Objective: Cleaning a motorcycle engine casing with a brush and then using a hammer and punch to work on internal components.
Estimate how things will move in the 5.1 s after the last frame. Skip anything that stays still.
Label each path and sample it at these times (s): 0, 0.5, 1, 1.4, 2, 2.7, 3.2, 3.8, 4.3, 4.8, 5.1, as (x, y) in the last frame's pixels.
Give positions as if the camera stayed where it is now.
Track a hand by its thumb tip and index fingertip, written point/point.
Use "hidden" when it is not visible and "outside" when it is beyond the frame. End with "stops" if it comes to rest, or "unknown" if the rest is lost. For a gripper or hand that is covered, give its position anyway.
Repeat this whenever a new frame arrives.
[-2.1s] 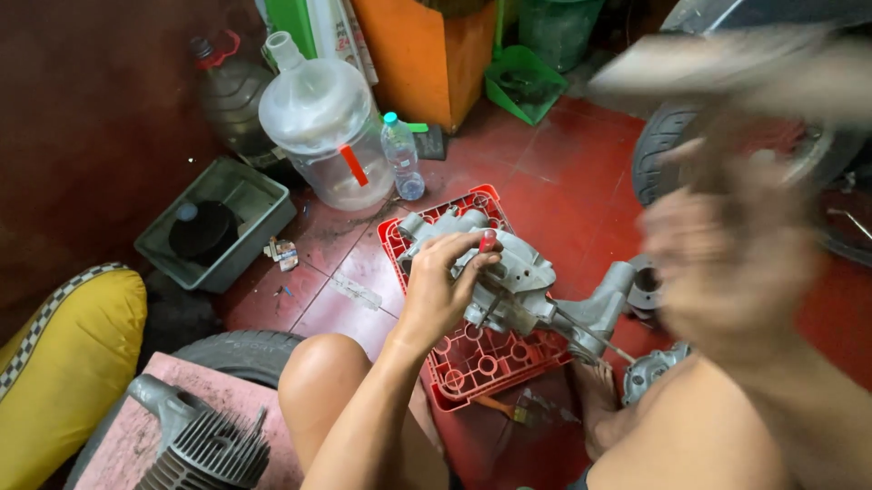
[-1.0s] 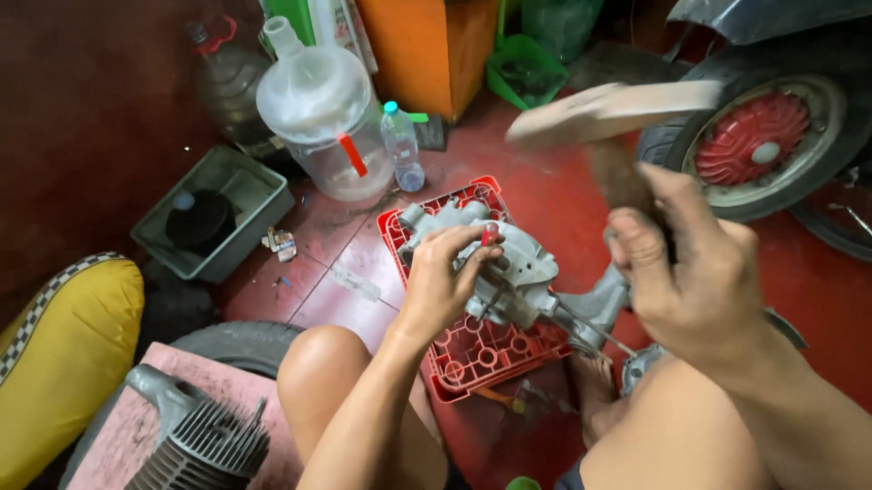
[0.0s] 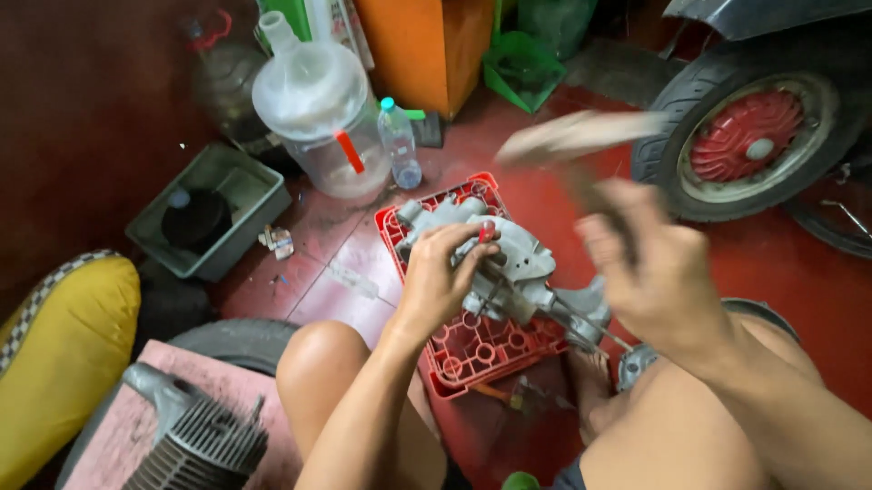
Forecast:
hammer with wooden handle: (586, 184) (566, 188) (532, 240) (548, 217) (538, 366) (477, 339) (479, 343) (484, 342) stops
left hand: (489, 253)/(489, 231) (482, 253)/(485, 231) (488, 255)/(490, 237) (484, 257)/(484, 236) (486, 260)/(483, 237) (483, 256)/(482, 234) (491, 249)/(487, 228) (501, 246)/(502, 223) (505, 242)/(496, 225) (515, 243)/(496, 227) (497, 249)/(504, 224)
right hand: (595, 230)/(597, 187) (594, 240)/(586, 194) (563, 271)/(559, 240) (579, 262)/(575, 219) (555, 382)/(534, 423) (489, 336)/(480, 340) (489, 346)/(476, 362) (493, 346)/(484, 363) (498, 344)/(485, 365) (499, 344)/(483, 363) (498, 345)/(481, 358)

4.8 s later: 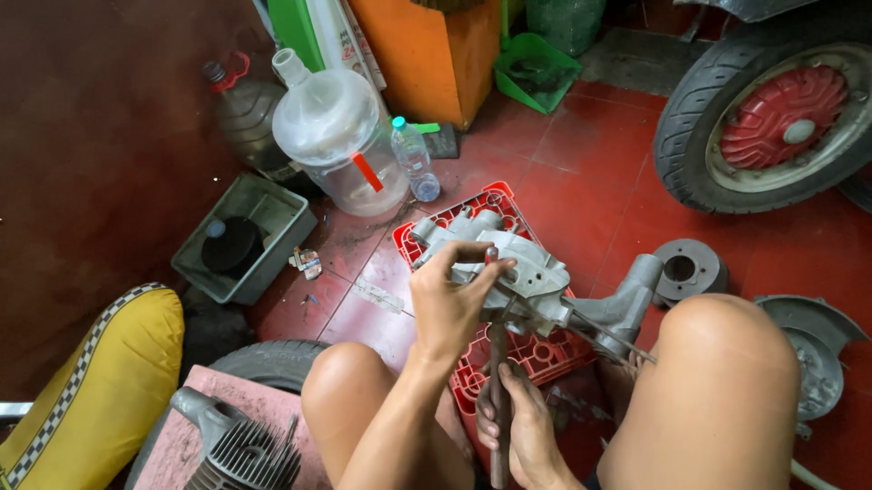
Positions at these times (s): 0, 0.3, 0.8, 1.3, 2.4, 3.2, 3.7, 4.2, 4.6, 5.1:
hammer with wooden handle: (499, 365) (499, 365) (500, 364) (500, 362) (496, 345) (490, 388) (505, 372) (470, 405) (476, 331) (504, 297)
left hand: (510, 265)/(489, 251) (492, 273)/(498, 246) (495, 269)/(491, 239) (490, 265)/(488, 239) (506, 263)/(490, 252) (496, 272)/(487, 221) (496, 270)/(483, 248) (493, 272)/(503, 246) (483, 265)/(501, 250) (467, 263)/(490, 244)
right hand: (508, 366)/(493, 387) (508, 368)/(490, 382) (508, 367)/(487, 371) (507, 367)/(488, 372) (493, 361)/(483, 352) (498, 400)/(477, 355) (511, 390)/(492, 339) (473, 433)/(464, 403) (473, 350)/(478, 344) (513, 312)/(504, 299)

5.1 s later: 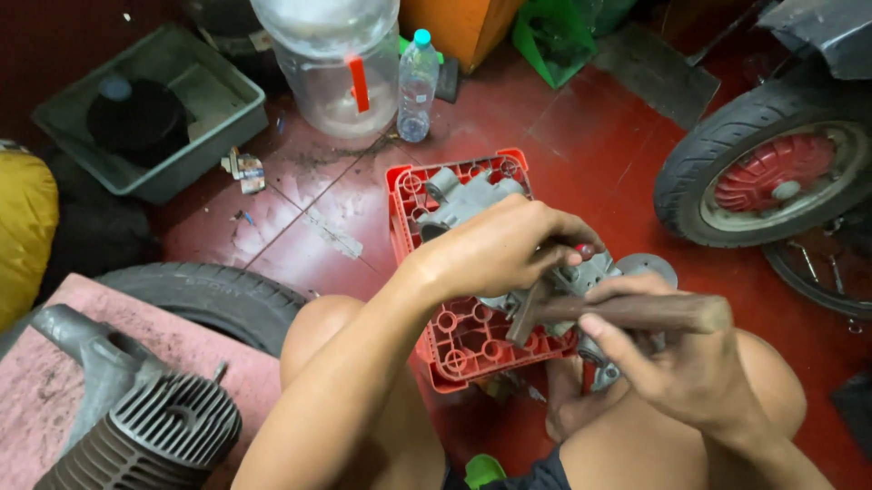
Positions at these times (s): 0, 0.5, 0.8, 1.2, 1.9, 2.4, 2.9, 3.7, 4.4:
hammer with wooden handle: (586, 310) (571, 308) (597, 327) (593, 359) (754, 303) (784, 254) (693, 297) (683, 287) (780, 224)
red-handled screwdriver (punch): (580, 253) (584, 252) (586, 251) (593, 249) (594, 255) (596, 263) (597, 260) (597, 260) (617, 229)
left hand: (557, 260)/(587, 245) (572, 260)/(592, 246) (576, 262)/(595, 243) (583, 260)/(590, 242) (598, 278)/(597, 247) (604, 295)/(601, 242) (547, 275)/(574, 183) (548, 281)/(578, 206) (599, 260)/(604, 218)
right hand: (594, 331)/(586, 312) (563, 327)/(564, 310) (607, 349)/(599, 328) (628, 404)/(621, 382) (765, 395)/(779, 348) (740, 356)/(835, 281) (732, 385)/(754, 328) (717, 371)/(734, 296) (758, 277)/(745, 258)

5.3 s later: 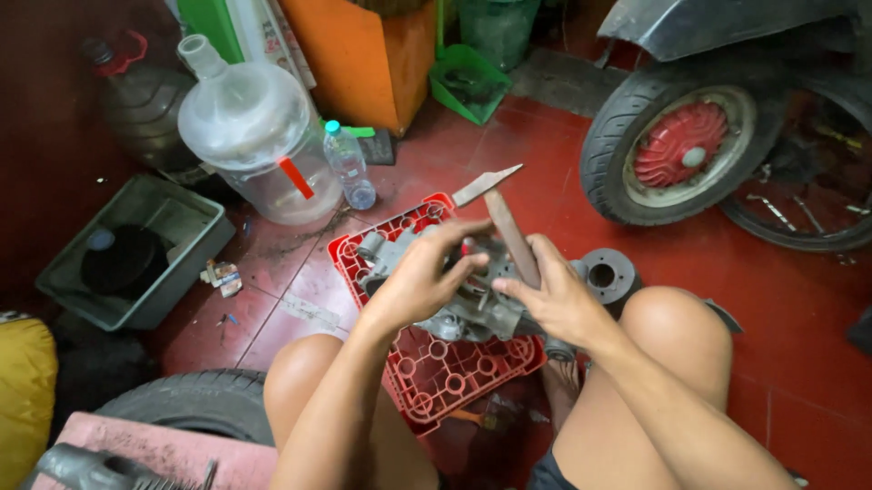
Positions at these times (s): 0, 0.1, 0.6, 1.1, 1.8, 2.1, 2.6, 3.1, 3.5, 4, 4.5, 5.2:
hammer with wooden handle: (505, 225) (505, 220) (498, 226) (500, 227) (505, 226) (499, 227) (499, 230) (502, 232) (500, 232) (500, 229) (428, 297) (426, 261)
red-handled screwdriver (punch): (467, 250) (465, 252) (462, 259) (467, 260) (469, 258) (466, 259) (462, 262) (469, 265) (464, 266) (465, 265) (463, 255) (447, 257)
grey metal engine casing: (480, 293) (475, 294) (477, 299) (479, 300) (478, 301) (474, 302) (476, 303) (478, 304) (474, 304) (473, 301) (450, 304) (476, 313)
left hand: (487, 260)/(493, 229) (470, 263)/(483, 242) (495, 271)/(461, 247) (497, 272)/(487, 249) (486, 269)/(471, 251) (479, 271)/(484, 237) (472, 270)/(479, 244) (470, 272)/(481, 248) (474, 273)/(479, 251) (470, 254)/(436, 228) (447, 248)/(462, 258) (444, 232)/(435, 253)
right hand: (492, 287)/(510, 259) (497, 288)/(512, 262) (496, 291)/(510, 266) (497, 295)/(512, 267) (498, 293)/(511, 267) (487, 295)/(501, 267) (494, 295)/(507, 270) (493, 296)/(508, 270) (493, 297)/(508, 272) (498, 293)/(512, 270) (466, 306)/(464, 296) (436, 234)/(436, 239)

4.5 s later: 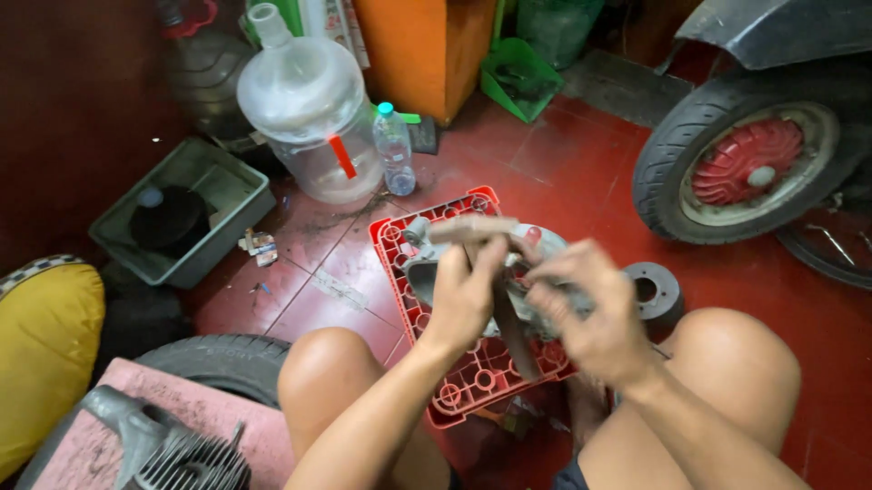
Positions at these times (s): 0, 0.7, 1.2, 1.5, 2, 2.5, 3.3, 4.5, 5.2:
hammer with wooden handle: (490, 279) (479, 247) (479, 243) (475, 245) (481, 246) (481, 244) (462, 257) (469, 259) (471, 259)
red-handled screwdriver (punch): (530, 241) (508, 243) (519, 231) (515, 234) (517, 229) (513, 229) (520, 227) stops
grey metal engine casing: (511, 289) (523, 303) (522, 294) (514, 292) (518, 291) stops
left hand: (517, 232)/(527, 245) (501, 220)/(489, 240) (506, 238)/(497, 245) (510, 230)/(494, 245) (513, 231)/(493, 247) (509, 231)/(493, 248) (490, 222)/(465, 251) (494, 222)/(472, 255) (498, 221)/(474, 255)
right hand: (527, 292)/(526, 282) (499, 220)/(496, 225) (508, 210)/(505, 236) (501, 207)/(510, 239) (503, 202)/(509, 231) (500, 208)/(505, 231) (523, 197)/(512, 237) (513, 208)/(526, 255) (516, 208)/(533, 245)

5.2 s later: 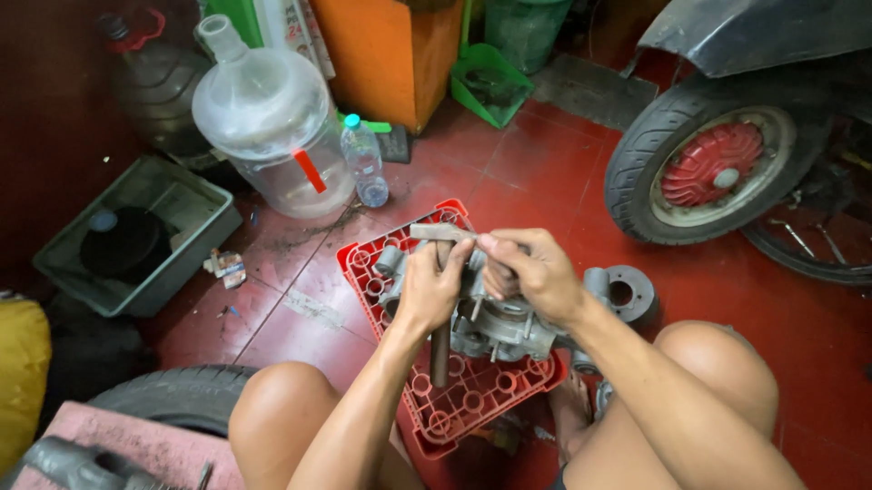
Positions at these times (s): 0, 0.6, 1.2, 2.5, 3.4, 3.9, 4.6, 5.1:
red-handled screwdriver (punch): (490, 259) (493, 253) (506, 244) (522, 270) (527, 262) (502, 261) (519, 260) (511, 255)
right hand: (486, 236)/(505, 273) (492, 227)/(512, 274) (505, 213)/(517, 264) (501, 264)/(492, 289) (521, 252)/(507, 282) (494, 232)/(508, 271) (488, 274)/(510, 257) (499, 282)/(508, 271)

